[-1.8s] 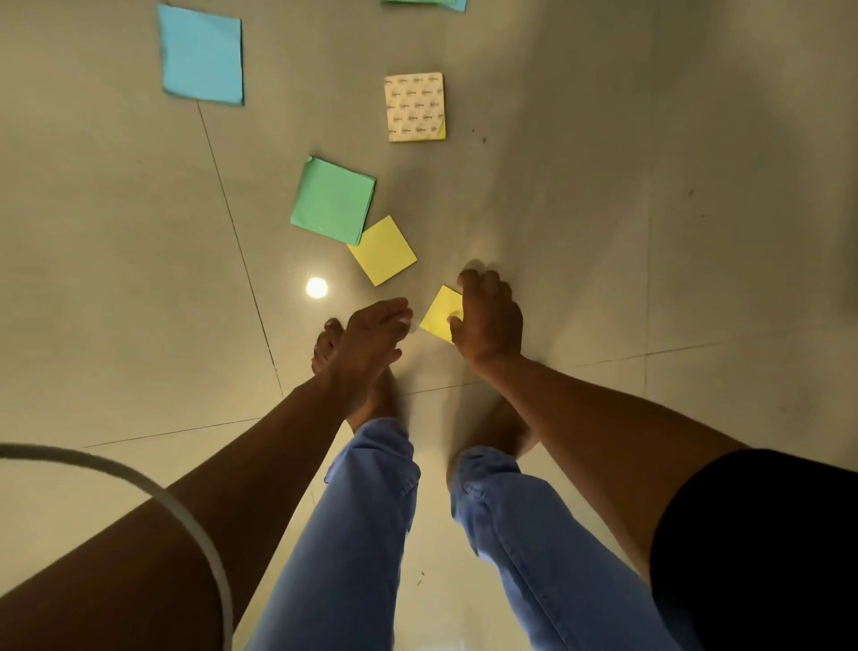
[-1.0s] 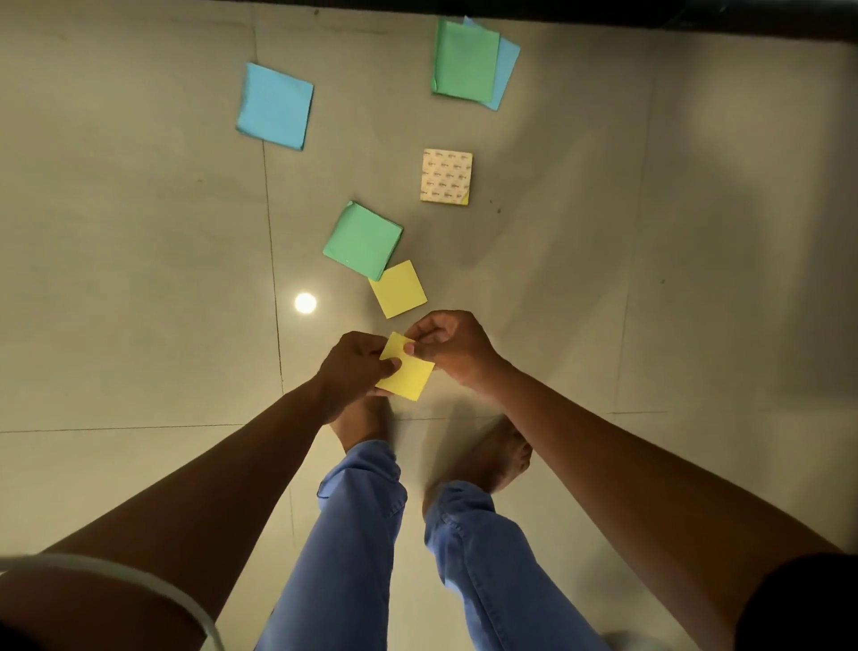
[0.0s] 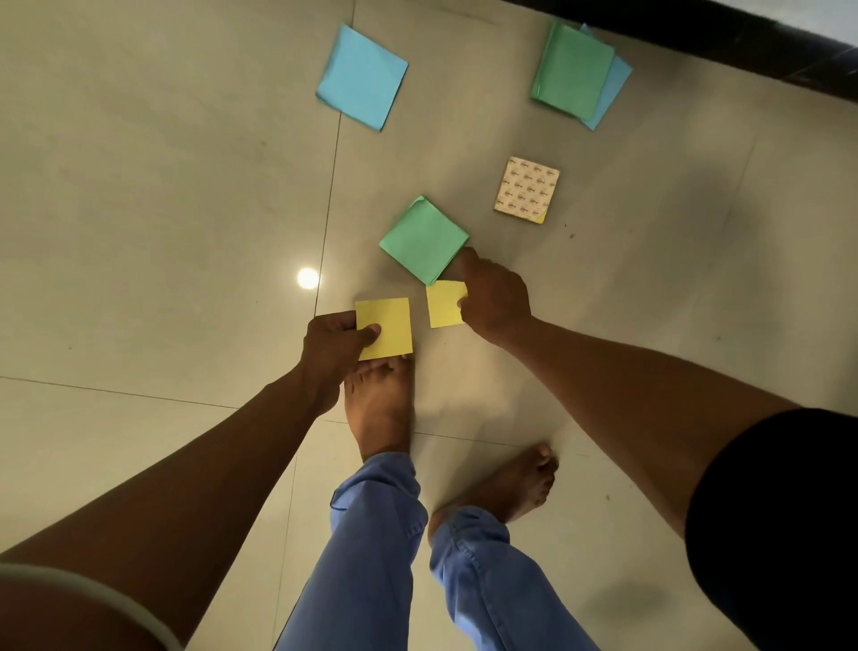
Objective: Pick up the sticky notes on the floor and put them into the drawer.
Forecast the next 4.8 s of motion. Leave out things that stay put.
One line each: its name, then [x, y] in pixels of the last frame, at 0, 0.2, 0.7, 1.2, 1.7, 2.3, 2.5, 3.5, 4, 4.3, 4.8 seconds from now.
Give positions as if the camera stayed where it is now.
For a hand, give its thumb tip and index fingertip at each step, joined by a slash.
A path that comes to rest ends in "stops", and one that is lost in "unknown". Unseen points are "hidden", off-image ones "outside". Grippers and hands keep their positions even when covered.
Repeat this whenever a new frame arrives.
yellow sticky note: [385, 328] [380, 318] [389, 299] hidden hidden hidden hidden hidden hidden hidden hidden
yellow sticky note: [448, 303] [458, 322] [425, 288] [414, 298] [392, 312] [366, 320] [355, 315] [377, 248] [378, 274] [394, 286] [389, 279]
green sticky notes: [424, 240] [424, 240] [424, 240] [424, 240] [424, 240] [416, 246] [406, 255] [413, 292] [463, 283] [451, 288] [425, 289]
left hand: [378, 331]/[376, 320] [369, 319]/[372, 310] [378, 304]/[391, 288] [388, 302]/[396, 292] [374, 311]/[380, 302] [346, 322]/[355, 317] [334, 319]/[345, 314] [388, 270]/[404, 265] [355, 265]/[370, 259] [373, 271]/[389, 267] [365, 263]/[378, 257]
right hand: [466, 298]/[469, 259] [478, 316]/[465, 299] [454, 290]/[446, 272] [431, 289]/[431, 258] [443, 254]/[462, 226] [444, 255]/[458, 219] [443, 256]/[436, 234] [406, 249]/[395, 223] [450, 250]/[436, 233] [434, 252]/[423, 235] [394, 238]/[387, 226]

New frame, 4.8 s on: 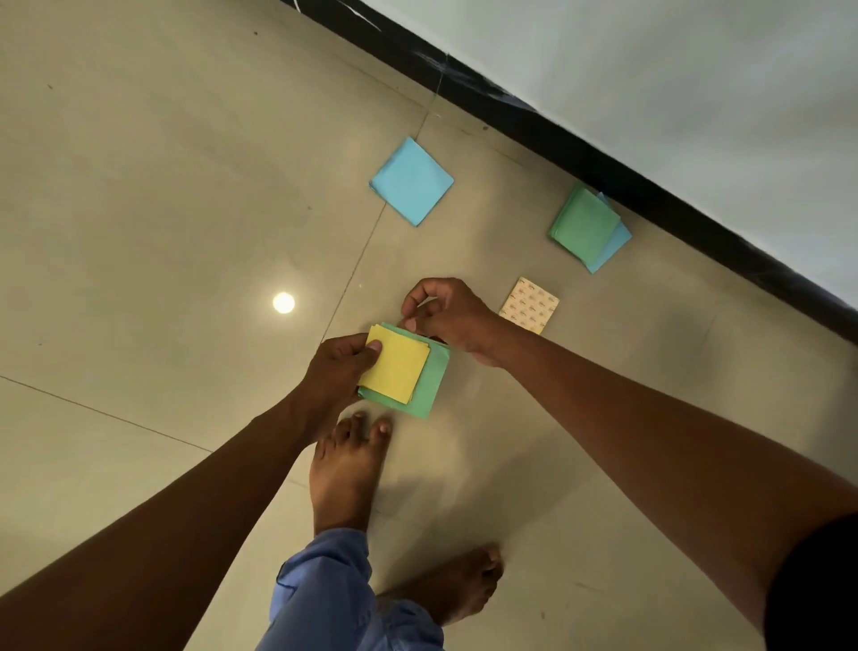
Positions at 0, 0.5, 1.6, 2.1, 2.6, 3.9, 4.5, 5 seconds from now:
yellow sticky note: [394, 362] [342, 336] [315, 330] [347, 351] [379, 355] [434, 343] [442, 341] [469, 328]
green sticky notes: [424, 378] [375, 344] [359, 329] [384, 368] [410, 374] [462, 361] [470, 360] [496, 353]
blue sticky notes: [412, 180] [404, 180] [392, 312] [420, 355] [412, 332] [457, 318] [466, 315] [499, 306]
green and blue sticky note stack: [589, 227] [589, 227] [589, 227] [589, 227] [589, 227] [586, 231] [605, 238] [567, 278]
left hand: [377, 344]/[390, 340] [319, 318]/[337, 313] [290, 318]/[308, 307] [322, 321]/[340, 314] [360, 358]/[380, 345] [423, 325]/[432, 318] [431, 321]/[441, 312] [458, 306]/[477, 303]
right hand: [409, 327]/[407, 317] [407, 195]/[440, 168] [413, 331]/[410, 308] [405, 319]/[409, 308] [384, 306]/[372, 309] [567, 250]/[634, 236] [585, 249]/[616, 249] [590, 287]/[578, 275]

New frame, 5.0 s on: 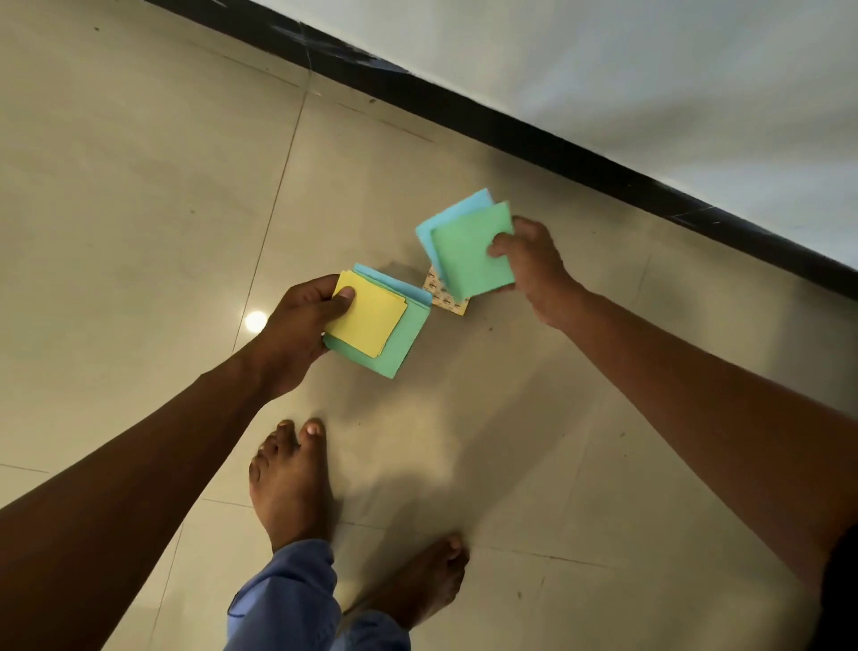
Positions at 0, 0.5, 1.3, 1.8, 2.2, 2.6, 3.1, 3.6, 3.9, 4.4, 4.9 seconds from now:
yellow sticky note: [366, 313] [369, 348] [349, 359] [340, 367] [335, 366] [332, 363] hidden hidden hidden hidden hidden
green sticky notes: [399, 336] [403, 371] [384, 377] [375, 384] [376, 384] [397, 394] hidden hidden hidden hidden hidden
blue sticky notes: [395, 285] [372, 308] [341, 319] [331, 330] [324, 321] hidden hidden hidden hidden hidden hidden
green and blue sticky note stack: [469, 246] [439, 369] [401, 362] [389, 370] [392, 369] [528, 552] hidden hidden hidden hidden hidden
yellow sticky pad with patterned backing: [446, 294] [446, 294] [446, 294] [440, 284] [444, 310] [419, 267] hidden hidden hidden hidden hidden
left hand: [349, 292]/[372, 285] [353, 325]/[369, 320] [333, 337]/[341, 329] [321, 349]/[330, 342] [314, 343]/[322, 335] [292, 326]/[308, 311] unknown
right hand: [490, 251]/[481, 241] [437, 336]/[416, 334] [448, 304]/[456, 270] [458, 300]/[466, 264] [462, 316]/[463, 310] [482, 298]/[488, 265] unknown

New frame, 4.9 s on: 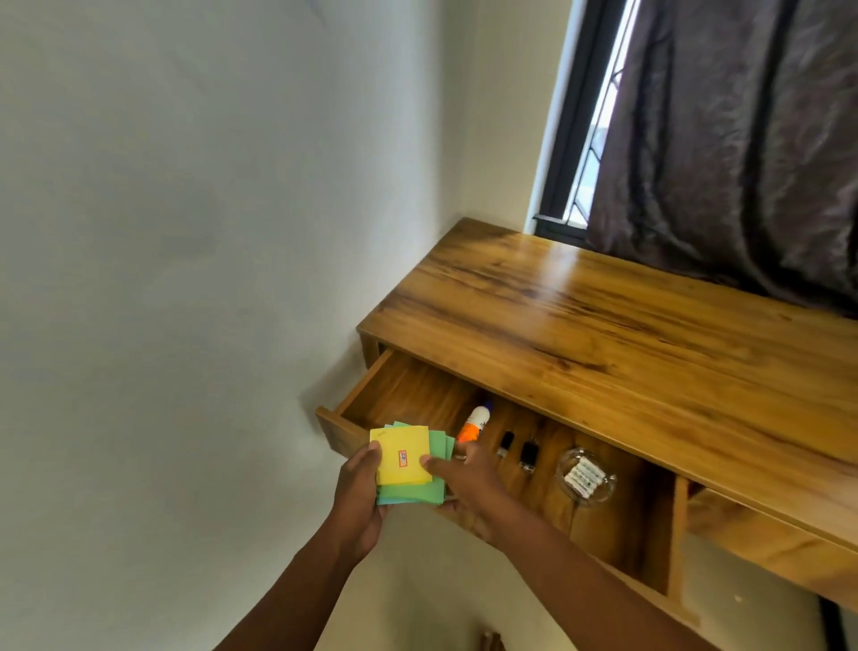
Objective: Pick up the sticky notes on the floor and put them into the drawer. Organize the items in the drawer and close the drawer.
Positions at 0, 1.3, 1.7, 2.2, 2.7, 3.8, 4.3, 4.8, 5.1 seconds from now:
green sticky notes: [422, 491] [415, 430] [407, 427] [405, 434] [413, 440] stops
yellow sticky pad with patterned backing: [401, 455] [418, 427] [416, 427] [413, 432] [420, 432] [409, 423] stops
left hand: [378, 448]/[391, 443] [413, 417]/[412, 392] [412, 413]/[418, 403] [414, 420]/[419, 406] [432, 416]/[440, 395] [464, 430]/[484, 409] [463, 409]/[467, 399] [442, 458]/[459, 488] [433, 467]/[435, 488]
right hand: [420, 456]/[439, 445] [426, 423]/[438, 419] [425, 423]/[436, 414] [427, 434]/[435, 418] [458, 427]/[475, 409] [470, 436]/[501, 435] [508, 429]/[509, 440] [512, 466]/[482, 480] [510, 492]/[478, 524]

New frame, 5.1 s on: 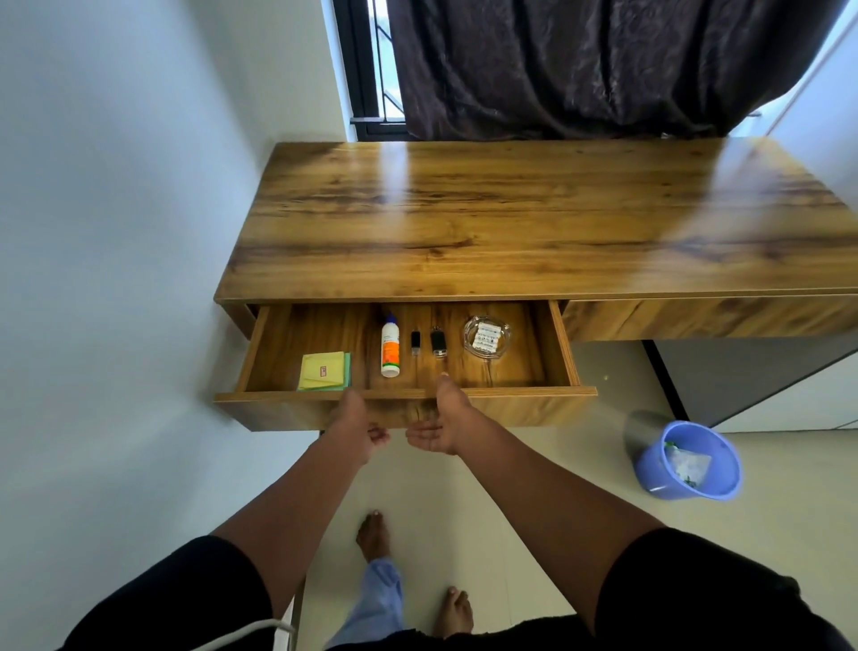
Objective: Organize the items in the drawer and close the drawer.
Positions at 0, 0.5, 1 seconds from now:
green sticky notes: [338, 385] [338, 385] [349, 324]
yellow sticky pad with patterned backing: [322, 370] [322, 370] [326, 331]
white and orange glue bottle: [390, 348] [390, 348] [391, 316]
wooden drawer: [408, 362] [408, 359] [406, 340]
left hand: [362, 389]/[373, 407] [334, 361]/[348, 380] [334, 316]/[349, 345]
right hand: [437, 375]/[421, 414] [440, 343]/[432, 381] [443, 309]/[434, 345]

